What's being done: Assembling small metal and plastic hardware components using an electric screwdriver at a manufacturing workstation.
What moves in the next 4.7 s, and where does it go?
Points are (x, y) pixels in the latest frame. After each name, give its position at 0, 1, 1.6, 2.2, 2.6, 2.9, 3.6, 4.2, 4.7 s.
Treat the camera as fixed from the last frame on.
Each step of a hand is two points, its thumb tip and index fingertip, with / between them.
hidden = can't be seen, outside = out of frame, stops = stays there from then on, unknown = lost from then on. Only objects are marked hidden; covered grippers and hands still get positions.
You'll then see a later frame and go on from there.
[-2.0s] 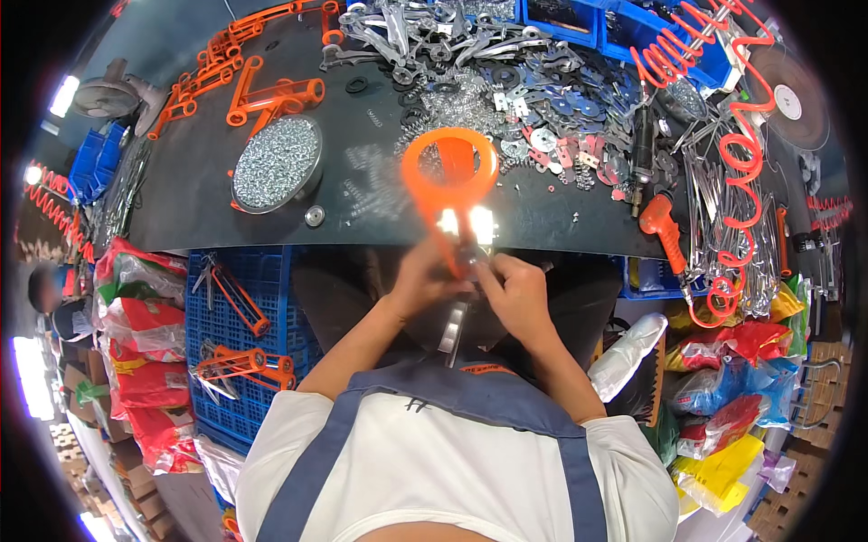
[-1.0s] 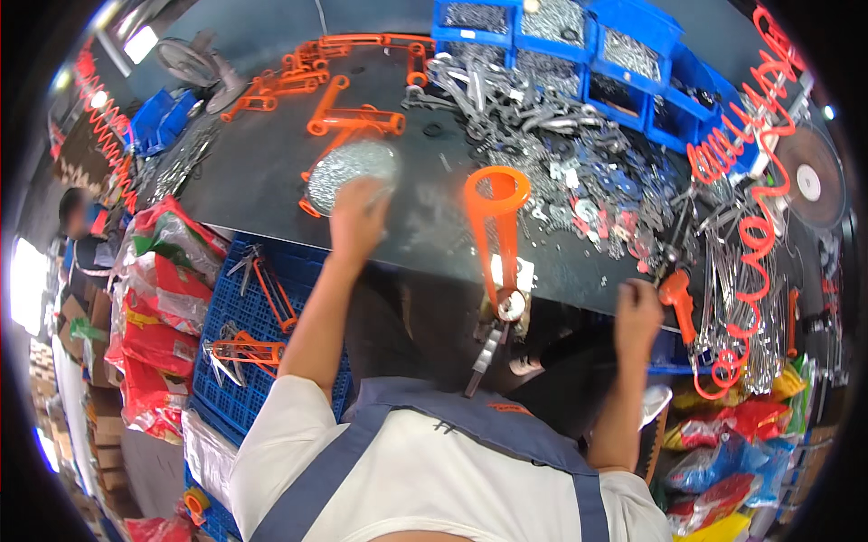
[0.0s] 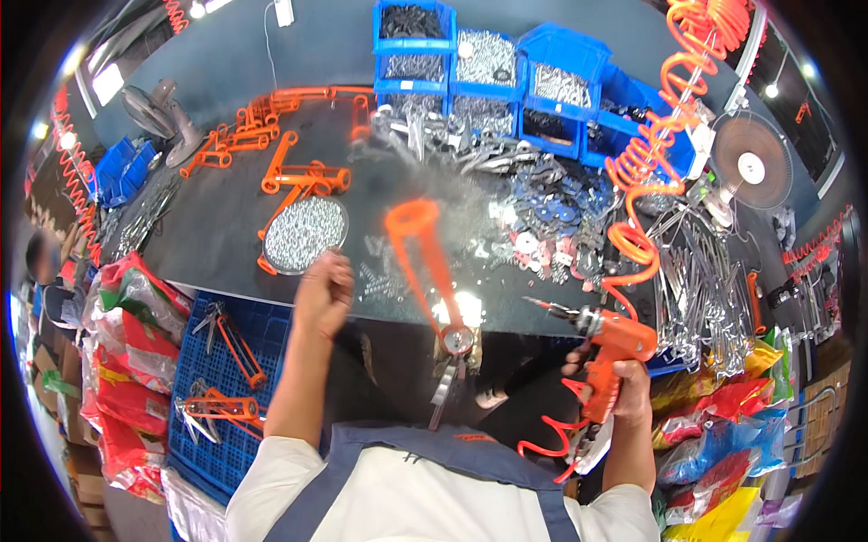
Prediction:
orange caulking gun with metal handle: (439, 298) (436, 298) (442, 298) (464, 320) (463, 324) (461, 321) (462, 311) stops
orange pistol-grip screwdriver: (613, 347) (549, 371) (554, 360) (519, 339) (482, 321) (482, 319) (546, 376) (531, 378) (521, 389)
left hand: (326, 254)/(333, 251) (434, 349)/(439, 344) (455, 366)/(461, 354) (463, 368)/(469, 357) (460, 367)/(470, 360) (460, 365)/(462, 358) (403, 354)/(416, 354) (409, 353)/(417, 357) (419, 347)/(427, 365)
right hand: (618, 360)/(586, 337) (532, 411)/(518, 377) (536, 388)/(533, 357) (525, 367)/(518, 352) (519, 341)/(525, 346) (512, 342)/(510, 335) (531, 411)/(519, 381) (511, 413)/(502, 385) (503, 420)/(494, 390)

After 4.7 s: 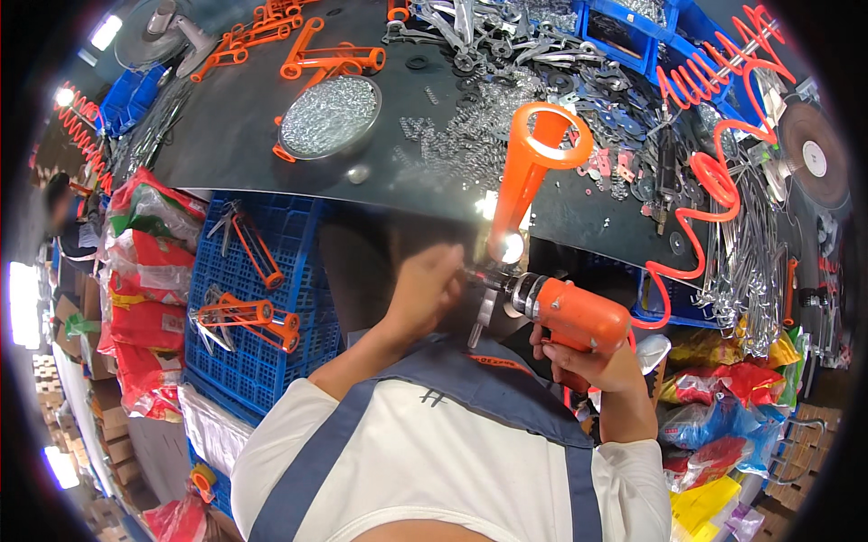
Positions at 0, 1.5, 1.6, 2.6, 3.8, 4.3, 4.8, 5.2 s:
orange caulking gun with metal handle: (514, 210) (520, 208) (520, 207) (522, 213) (496, 216) (339, 237) (462, 223) (514, 206)
orange pistol-grip screwdriver: (576, 318) (601, 273) (599, 272) (546, 235) (677, 233) (686, 237) stops
left hand: (458, 248)/(464, 270) (513, 266)/(508, 226) (513, 265)/(508, 225) (518, 266)/(509, 229) (474, 230)/(498, 189) (242, 193)/(336, 152) (429, 225)/(490, 228) (505, 227)/(525, 219)
right hand: (547, 350)/(541, 312) (581, 312)/(579, 273) (578, 311)/(576, 272) (580, 273)/(572, 261) (658, 251)/(669, 228) (503, 321)/(498, 321) (511, 209)/(526, 191) (524, 211)/(528, 195)

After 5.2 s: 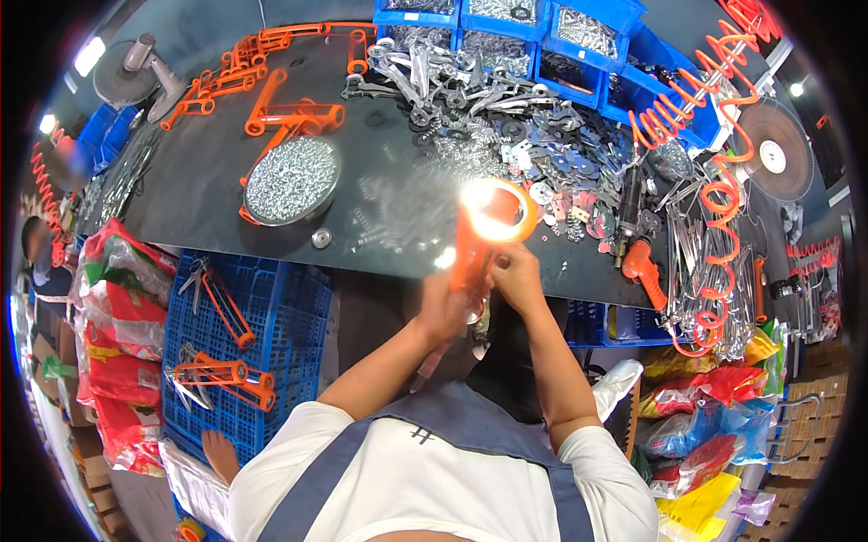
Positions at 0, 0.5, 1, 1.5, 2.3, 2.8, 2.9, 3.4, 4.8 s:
orange caulking gun with metal handle: (472, 264) (477, 263) (466, 263) (469, 266) (473, 257) (485, 251) (484, 250) (490, 251) (223, 339)
black straight pneumatic driver: (629, 201) (629, 201) (631, 195) (594, 199) (690, 93) (590, 106) (581, 102) (588, 102) (620, 190)
left hand: (464, 286)/(484, 274) (464, 283)/(485, 266) (474, 278)/(477, 270) (480, 278)/(481, 274) (485, 267)/(484, 279) (494, 275)/(494, 266) (494, 277)/(494, 270) (493, 272)/(494, 265) (216, 348)/(209, 327)
right hand: (484, 263)/(487, 247) (490, 254)/(490, 236) (615, 209)/(645, 210) (565, 197)/(581, 192) (614, 84)/(625, 28) (500, 157)/(511, 101) (497, 154)/(504, 98) (503, 152)/(514, 110) (462, 194)/(461, 179)

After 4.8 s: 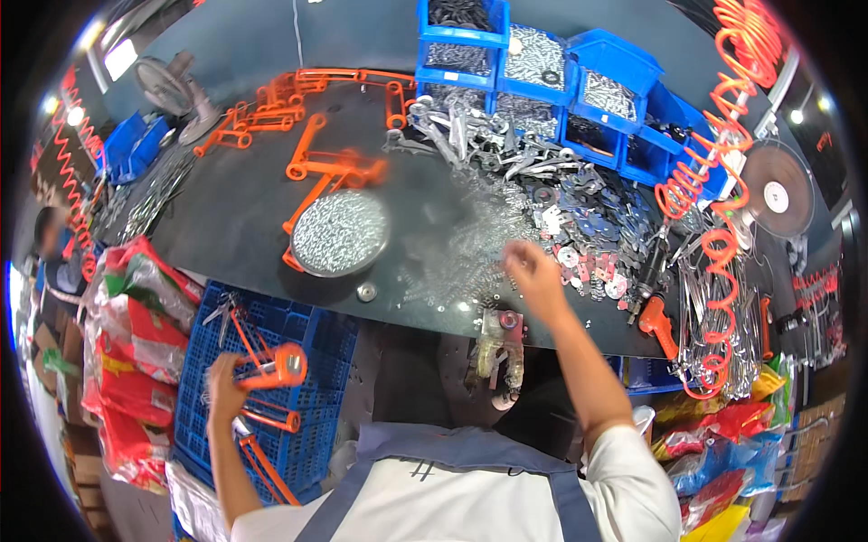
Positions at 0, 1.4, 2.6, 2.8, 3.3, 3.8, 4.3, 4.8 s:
orange caulking gun with metal handle: (258, 373) (253, 405) stops
silver metal trigger handle: hidden (426, 358) (484, 360) (469, 356) (439, 360) (461, 362) (471, 373) (437, 351)
small metal catch plate: hidden hidden hidden hidden hidden (510, 322) (486, 343) hidden
left hand: (246, 380)/(242, 359) (432, 356)/(430, 322) (488, 348)/(485, 330) (472, 344)/(466, 333) (438, 339)/(435, 334) (466, 326)/(463, 317) (477, 342)/(479, 333) (446, 333)/(438, 298)
right hand: (505, 260)/(504, 246) (468, 391)/(462, 385) (505, 349)/(506, 340) (491, 353)/(489, 342) (542, 215)/(551, 209) (520, 320)/(523, 310) (502, 366)/(499, 347) (601, 327)/(608, 313)

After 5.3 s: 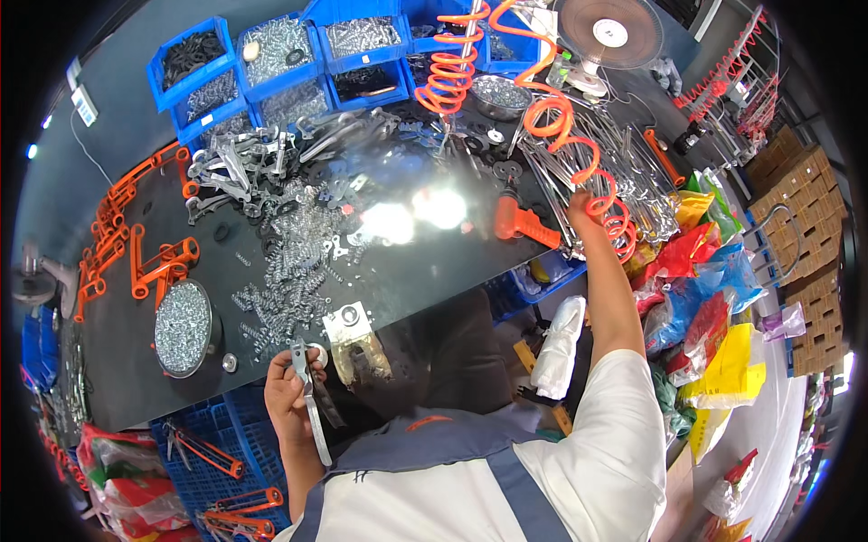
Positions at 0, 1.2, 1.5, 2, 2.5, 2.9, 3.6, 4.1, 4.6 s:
silver metal trigger handle: (308, 393) (267, 390) (246, 383) (325, 375) (291, 382) (279, 399) (311, 387) (328, 395) (330, 401)
steel plunger rod: hidden (320, 357) (333, 363) (398, 403) (355, 396) (339, 406) (374, 409) (381, 408) (383, 414)
left hand: (297, 377)/(293, 351) (278, 370)/(252, 348) (292, 374)/(264, 343) (319, 401)/(299, 356) (311, 388)/(306, 344) (300, 385)/(308, 359) (344, 378)/(346, 355) (358, 393)/(359, 377) (356, 393)/(363, 378)
right hand: (573, 194)/(576, 198) (415, 364)/(371, 355) (406, 377)/(377, 365) (362, 360)/(353, 346) (359, 284)/(355, 278) (350, 243)/(353, 239) (379, 350)/(373, 343) (375, 382)/(356, 362) (345, 261)/(339, 242)

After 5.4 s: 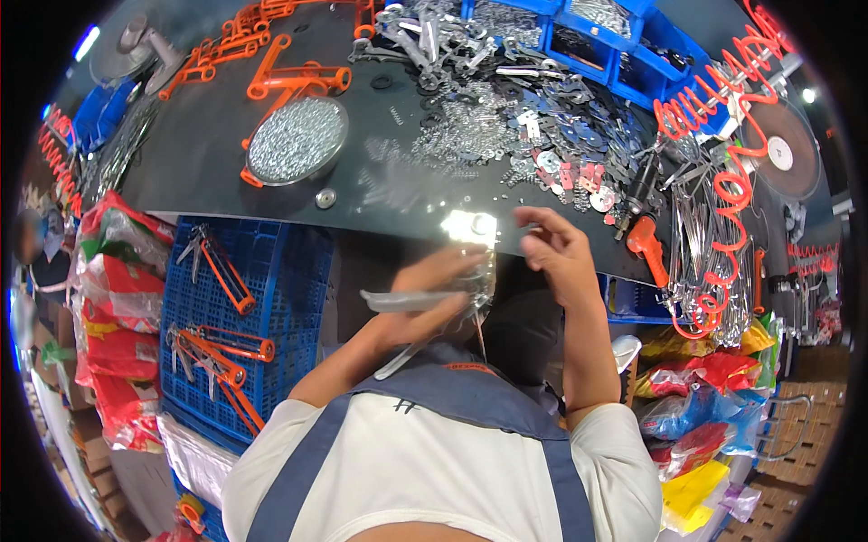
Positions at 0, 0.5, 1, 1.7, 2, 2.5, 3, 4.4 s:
silver metal trigger handle: (437, 298) (442, 318) (464, 310) (466, 305) stops
steel plunger rod: (480, 336) hidden hidden (459, 354) (454, 354) (454, 353) (452, 345) (452, 345)
orange caulking gun barrel frame: (304, 79) (304, 79) (304, 79) (304, 79) (304, 79) (304, 79) (304, 79) (470, 195)
black plastic ring: hidden hidden (523, 85) (476, 262) (470, 264) (474, 261) (472, 264) hidden
left hand: (458, 295)/(469, 255) (470, 305)/(473, 274) (489, 299)/(479, 267) (444, 304)/(458, 273) (458, 291)/(460, 271) (458, 290)/(464, 276) (332, 158)/(331, 135) (478, 245)/(475, 185)
right hand: (515, 248)/(510, 231) (546, 238)/(542, 234) (511, 90)/(518, 87) (491, 252)/(493, 254) (481, 258)/(487, 263) (488, 249)/(497, 248) (604, 216)/(608, 213) (534, 254)/(537, 242)

